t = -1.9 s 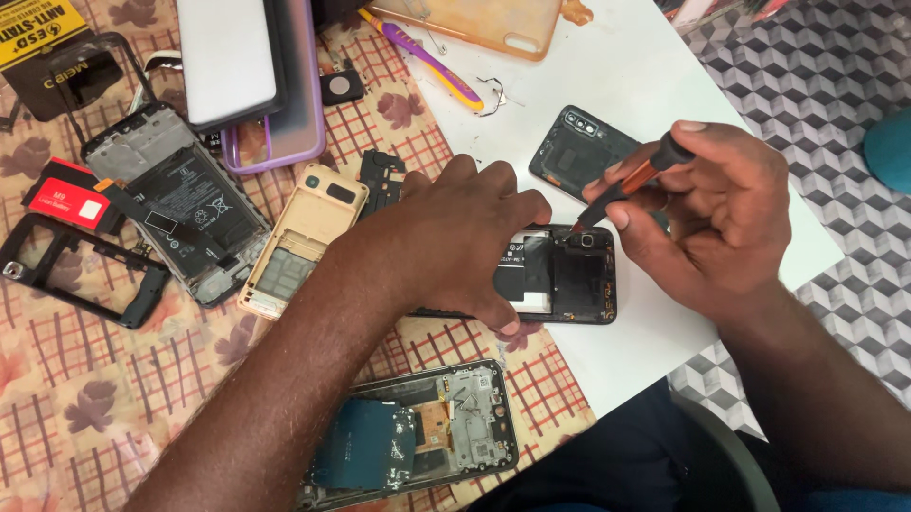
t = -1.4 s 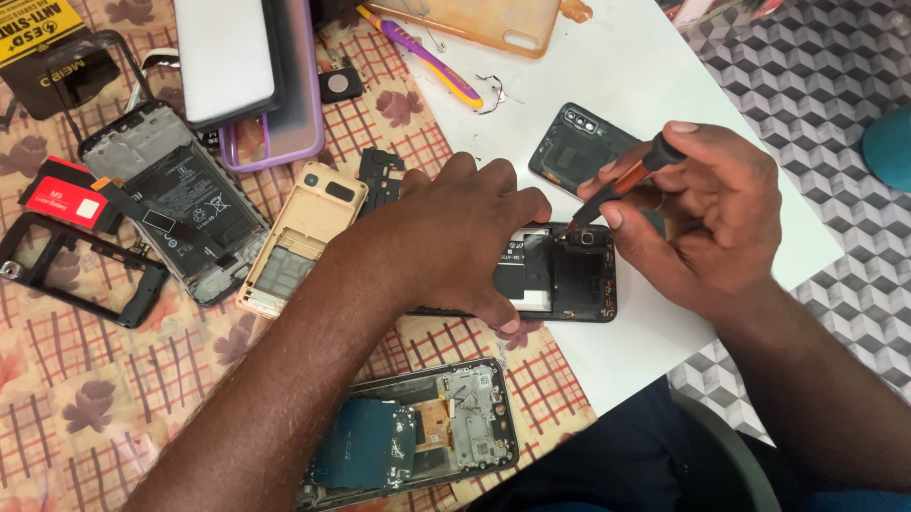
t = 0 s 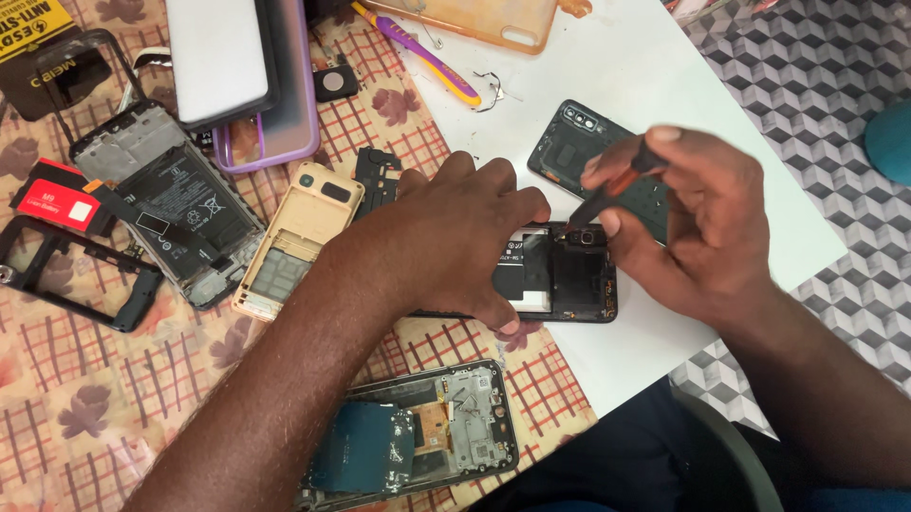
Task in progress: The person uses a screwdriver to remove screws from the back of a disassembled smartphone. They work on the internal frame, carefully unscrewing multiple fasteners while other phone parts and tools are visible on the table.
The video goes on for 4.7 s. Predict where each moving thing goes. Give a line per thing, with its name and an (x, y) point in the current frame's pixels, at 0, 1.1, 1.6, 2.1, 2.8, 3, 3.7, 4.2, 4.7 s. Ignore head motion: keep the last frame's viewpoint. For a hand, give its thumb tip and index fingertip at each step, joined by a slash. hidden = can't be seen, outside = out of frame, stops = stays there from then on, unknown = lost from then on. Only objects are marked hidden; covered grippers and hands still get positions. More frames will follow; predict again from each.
black and orange precision screwdriver: (612, 188) (615, 178) (611, 185) (615, 186) (618, 178) (619, 177) (610, 233) (585, 220) (562, 224)
left hand: (495, 343)/(536, 217) (498, 342)/(538, 219) (500, 344)/(542, 217) (498, 342)/(537, 223) (500, 340)/(541, 217) (500, 342)/(540, 217) (498, 339)/(540, 213) (501, 340)/(530, 215) (500, 346)/(514, 212)
right hand: (603, 218)/(655, 138) (603, 216)/(655, 126) (592, 236)/(648, 139) (605, 214)/(655, 128) (603, 210)/(664, 120) (603, 212)/(663, 123) (572, 253)/(588, 225) (558, 240)/(569, 186) (560, 243)/(560, 183)

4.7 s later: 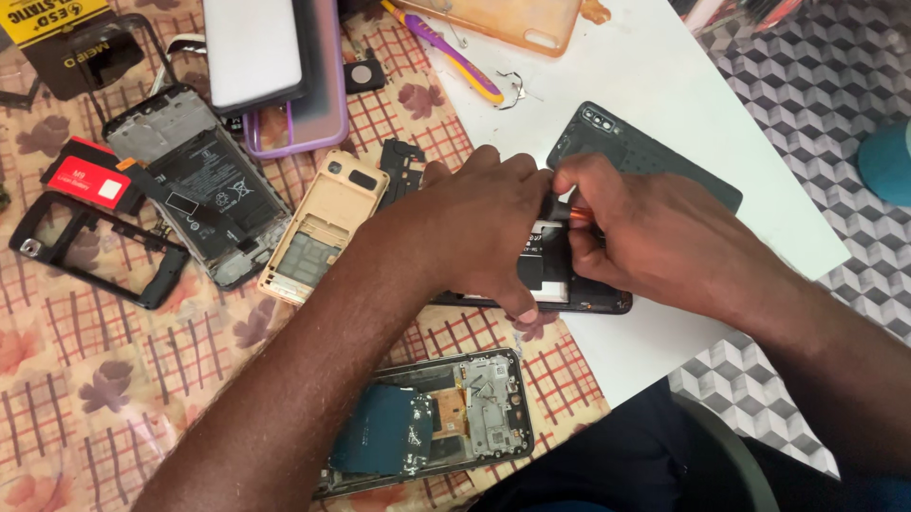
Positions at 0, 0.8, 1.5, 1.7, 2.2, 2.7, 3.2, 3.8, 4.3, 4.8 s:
black and orange precision screwdriver: (581, 218) (593, 225) (681, 152) (648, 165) (639, 170) (639, 174) (635, 179) (639, 173) (641, 177) (630, 201)
left hand: (518, 334)/(533, 205) (515, 333)/(550, 212) (516, 331)/(542, 214) stops
right hand: (578, 236)/(581, 177) (587, 245)/(572, 196) (662, 164)/(754, 62) (637, 181)/(717, 101) (622, 191)/(697, 114) (624, 193)/(699, 118) (627, 200)/(681, 130) (619, 201)/(689, 123) (628, 206)/(690, 134) (602, 240)/(604, 139)

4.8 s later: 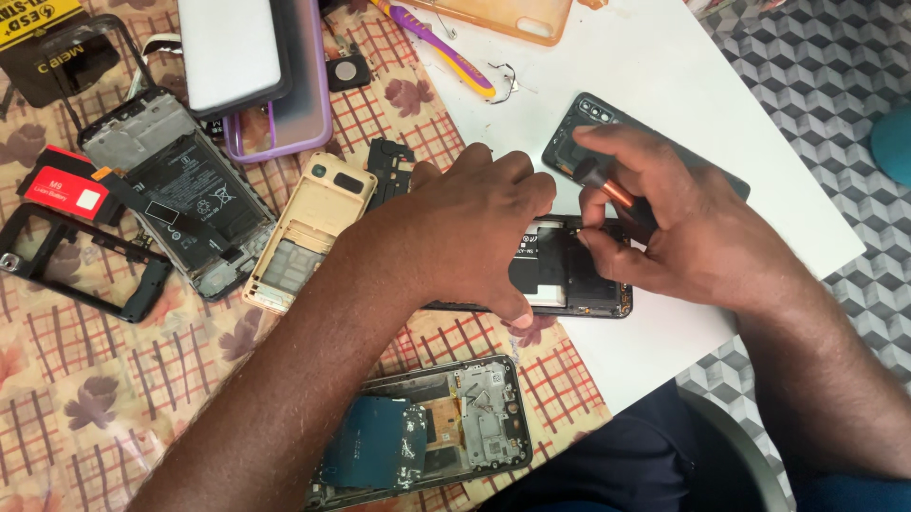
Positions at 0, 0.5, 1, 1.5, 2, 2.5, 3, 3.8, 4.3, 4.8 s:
black and orange precision screwdriver: (622, 198) (596, 195) (583, 193) (649, 121) (655, 122) (690, 197) (639, 248) (617, 245) stops
right hand: (595, 238)/(593, 133) (582, 246)/(563, 141) (572, 226)/(555, 133) (640, 173)/(620, 80) (637, 170)/(624, 82) (705, 217)/(716, 133) (628, 262)/(644, 195) (618, 246)/(660, 191) (619, 247)/(661, 193) (620, 272)/(654, 202)

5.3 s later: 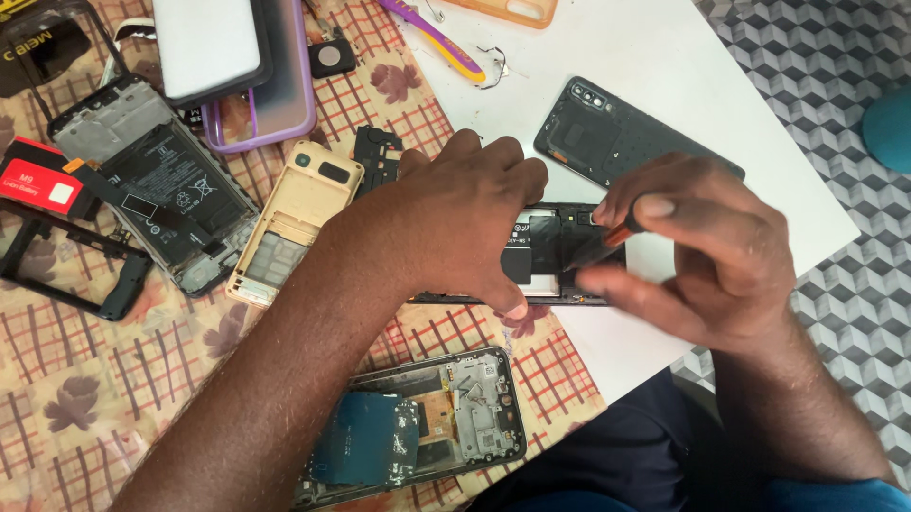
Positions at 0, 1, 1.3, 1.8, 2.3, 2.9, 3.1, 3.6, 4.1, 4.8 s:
black and orange precision screwdriver: (611, 239) (617, 226) (619, 229) (622, 227) (636, 225) (634, 219) (633, 225) (629, 234) (634, 229) (636, 224)
right hand: (593, 280)/(635, 203) (588, 263)/(640, 182) (587, 274)/(646, 186) (606, 262)/(651, 186) (619, 243)/(671, 178) (604, 248)/(665, 169) (600, 273)/(668, 187) (600, 268)/(656, 193) (602, 269)/(671, 189) (617, 247)/(666, 180)

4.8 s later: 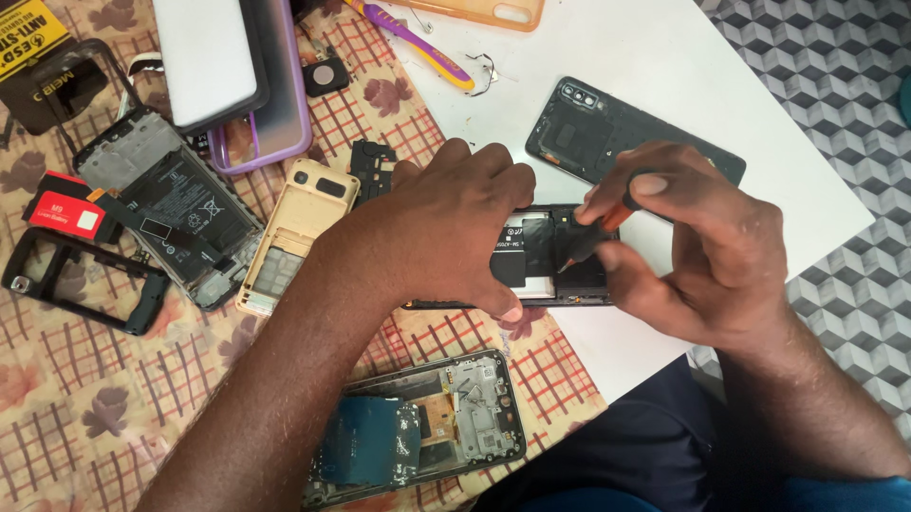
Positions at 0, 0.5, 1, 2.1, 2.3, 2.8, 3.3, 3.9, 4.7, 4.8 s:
black and orange precision screwdriver: (605, 226) (603, 230) (601, 228) (599, 229) (597, 228) (601, 223) (602, 229) (608, 225) (599, 244) (600, 243)
right hand: (594, 249)/(623, 183) (596, 262)/(639, 189) (580, 259)/(618, 185) (577, 276)/(625, 189) (585, 264)/(623, 187) (588, 256)/(619, 181) (595, 271)/(629, 194) (592, 264)/(631, 185) (588, 282)/(627, 216) (578, 284)/(622, 207)

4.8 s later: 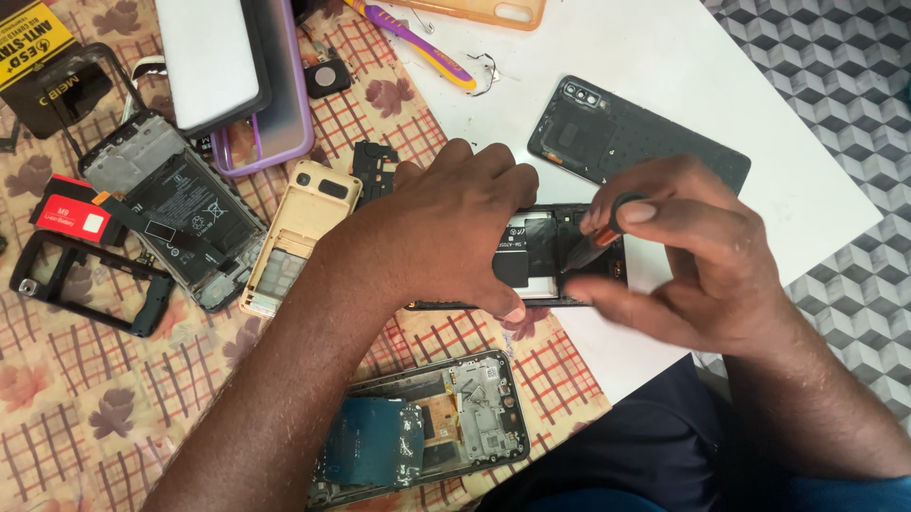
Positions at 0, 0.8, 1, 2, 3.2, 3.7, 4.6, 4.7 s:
right hand: (579, 282)/(622, 204) (576, 272)/(619, 190) (589, 272)/(621, 197) (578, 267)/(616, 184) (588, 276)/(619, 202) (579, 272)/(618, 188) (581, 277)/(604, 207) (579, 283)/(602, 206)

